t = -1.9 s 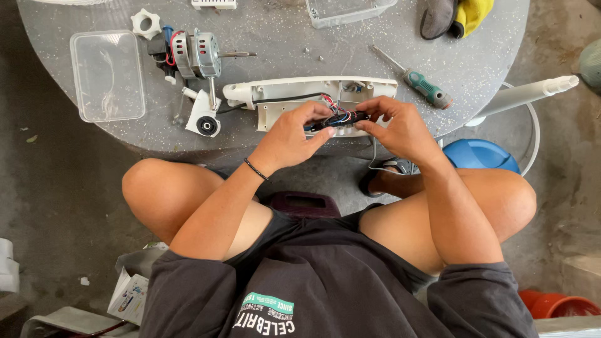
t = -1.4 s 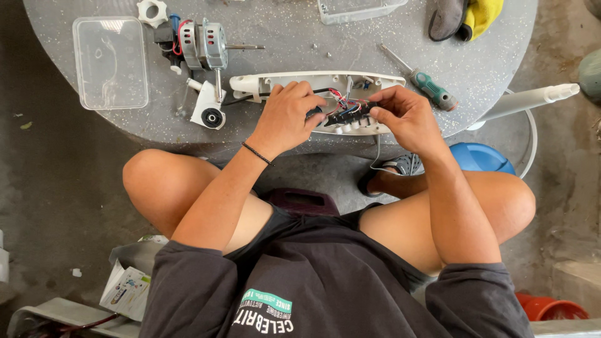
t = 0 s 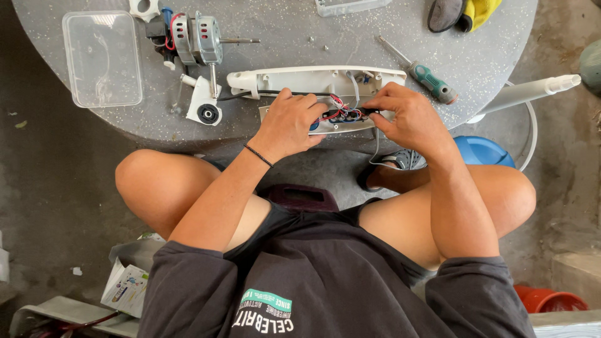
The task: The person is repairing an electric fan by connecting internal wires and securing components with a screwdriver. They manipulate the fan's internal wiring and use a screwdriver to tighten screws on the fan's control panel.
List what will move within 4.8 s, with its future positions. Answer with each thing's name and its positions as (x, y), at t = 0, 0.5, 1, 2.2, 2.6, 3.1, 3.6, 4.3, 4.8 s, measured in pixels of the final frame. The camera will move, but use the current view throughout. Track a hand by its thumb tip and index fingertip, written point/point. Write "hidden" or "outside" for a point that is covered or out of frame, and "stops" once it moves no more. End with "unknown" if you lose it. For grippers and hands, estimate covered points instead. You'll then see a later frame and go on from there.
white control panel cover: (331, 121) (330, 120) (331, 114) (325, 109) (328, 109) (330, 113) (328, 109) (329, 114) (329, 115)
left hand: (321, 139)/(325, 111) (323, 138)/(314, 107) (325, 136)/(320, 118) (311, 131)/(308, 118) (315, 131)/(316, 109) (318, 136)/(320, 115) (315, 131)/(317, 110) (320, 123)/(321, 118) (319, 124)/(320, 117)
right hand: (372, 117)/(364, 105) (373, 118)/(366, 105) (370, 116)/(366, 106) (390, 100)/(396, 90) (384, 108)/(381, 101) (382, 108)/(381, 103) (380, 104)/(374, 97) (370, 110)/(370, 103) (366, 111)/(368, 104)

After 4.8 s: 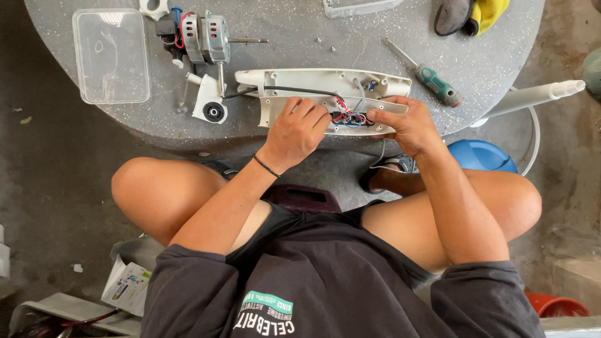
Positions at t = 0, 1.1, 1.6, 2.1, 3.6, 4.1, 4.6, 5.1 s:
white control panel cover: (334, 116) (337, 128) (337, 129) (337, 128) (341, 137) stops
left hand: (325, 124)/(326, 118) (328, 128)/(325, 118) (329, 126)/(328, 117) (331, 128)/(328, 118) (329, 139)/(342, 126) (329, 138)/(341, 126) (330, 140)/(342, 127) (327, 138)/(333, 124)
right hand: (372, 113)/(373, 106) (372, 126)/(372, 105) (373, 128)/(375, 108) (380, 127)/(377, 103) (390, 118)/(369, 109) (391, 117)/(376, 106) (389, 121)/(374, 108) (383, 123)/(374, 109)

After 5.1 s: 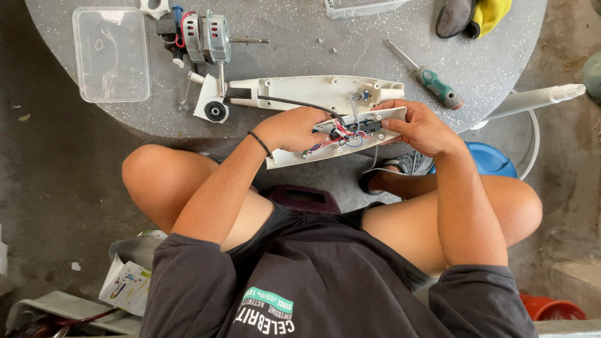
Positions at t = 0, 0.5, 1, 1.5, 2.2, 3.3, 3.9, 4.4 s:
left hand: (326, 141)/(332, 127) (325, 140)/(326, 127) (323, 139)/(326, 128) (320, 140)/(329, 130) (319, 140)/(320, 130) (320, 141)/(329, 121) (320, 139)/(325, 124) (319, 138)/(322, 129)

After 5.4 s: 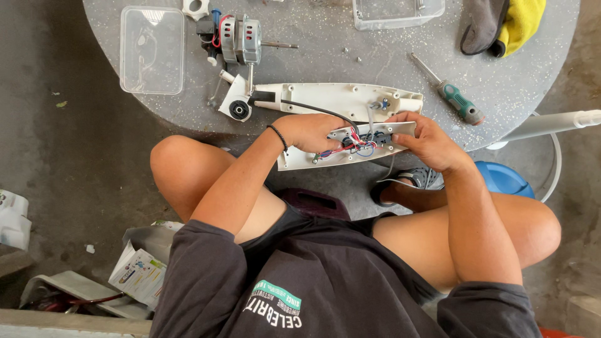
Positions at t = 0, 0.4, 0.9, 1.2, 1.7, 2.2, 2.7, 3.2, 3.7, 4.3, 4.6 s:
left hand: (337, 148)/(351, 134) (336, 153)/(350, 138) (336, 154)/(349, 138) (336, 154)/(345, 140) (336, 151)/(348, 135) (332, 144)/(337, 133) (326, 166)/(335, 118) (328, 163)/(339, 116) (332, 164)/(346, 117) (334, 163)/(350, 119) (334, 165)/(348, 123)
right hand: (392, 139)/(386, 126) (391, 142)/(383, 127) (391, 142)/(383, 129) (391, 144)/(384, 130) (395, 144)/(390, 124) (382, 151)/(382, 135) (373, 142)/(373, 128) (378, 139)/(382, 126) (385, 156)/(376, 129) (368, 146)/(363, 128) (365, 145)/(362, 131)

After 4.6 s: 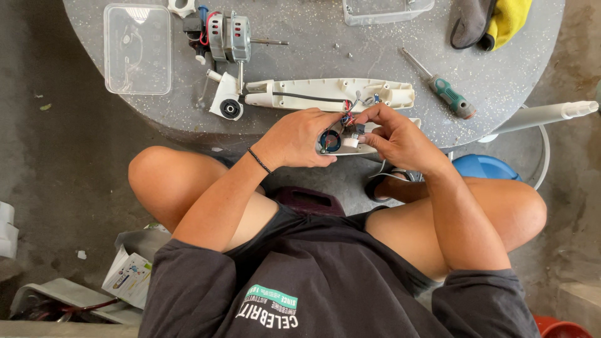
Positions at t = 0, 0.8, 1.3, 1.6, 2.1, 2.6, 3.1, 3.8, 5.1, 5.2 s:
black push-button switch assembly with wires: (353, 133) (366, 131) (371, 136) (375, 136) (369, 132) (376, 128) (384, 122) (380, 131) (373, 136) (372, 136)
white control panel cover: (342, 139) (344, 135) (347, 139) (348, 139) (345, 135) (355, 129) (367, 126) (361, 140) (357, 145) (357, 145)
left hand: (331, 160)/(344, 118) (329, 157)/(342, 115) (329, 161)/(344, 119) (329, 159)/(344, 118) (330, 154)/(341, 121) (327, 153)/(342, 129) (340, 150)/(355, 121) (356, 156)/(349, 128) (344, 149)/(351, 130) (344, 149)/(353, 130)
right hand: (362, 139)/(358, 126) (372, 143)/(377, 124) (384, 144)/(380, 129) (393, 140)/(390, 129) (396, 140)/(390, 133) (431, 110)/(437, 106) (416, 122)/(415, 103) (413, 120)/(432, 94) (403, 125)/(411, 110) (403, 124)/(410, 109)

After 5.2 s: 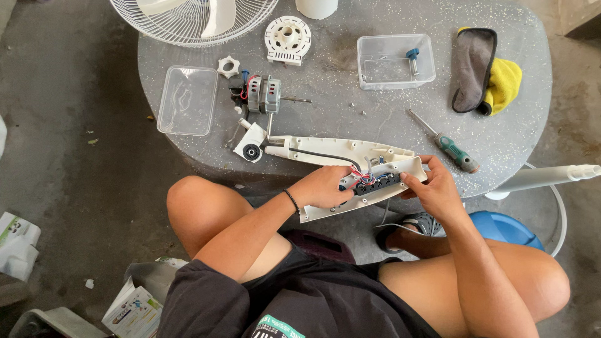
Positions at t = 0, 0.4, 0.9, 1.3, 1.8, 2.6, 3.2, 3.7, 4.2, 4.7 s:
black push-button switch assembly with wires: (376, 183) (376, 182) (367, 185) (370, 174) (372, 171) (366, 167) (375, 173) stops
white control panel cover: (362, 191) (362, 190) (351, 188) (352, 178) (355, 177) (350, 173) (353, 178) stops
white fan column housing with black cable: (340, 152) (340, 152) (344, 146) (341, 138) (344, 134) (344, 139) stops
left hand: (350, 193)/(358, 177) (350, 192)/(356, 178) (341, 188)/(346, 174) (343, 177)/(349, 164) (347, 172)/(348, 161) (349, 188)/(349, 156) (344, 196)/(345, 181) (342, 194)/(346, 176) stops
right hand: (403, 174)/(409, 162) (402, 174)/(406, 157) (411, 175)/(415, 159) (405, 159)/(407, 149) (407, 160)/(411, 147) (386, 168)/(385, 160) (401, 172)/(401, 166) (378, 177)/(384, 168) (379, 177)/(384, 169) (417, 161)/(421, 157)

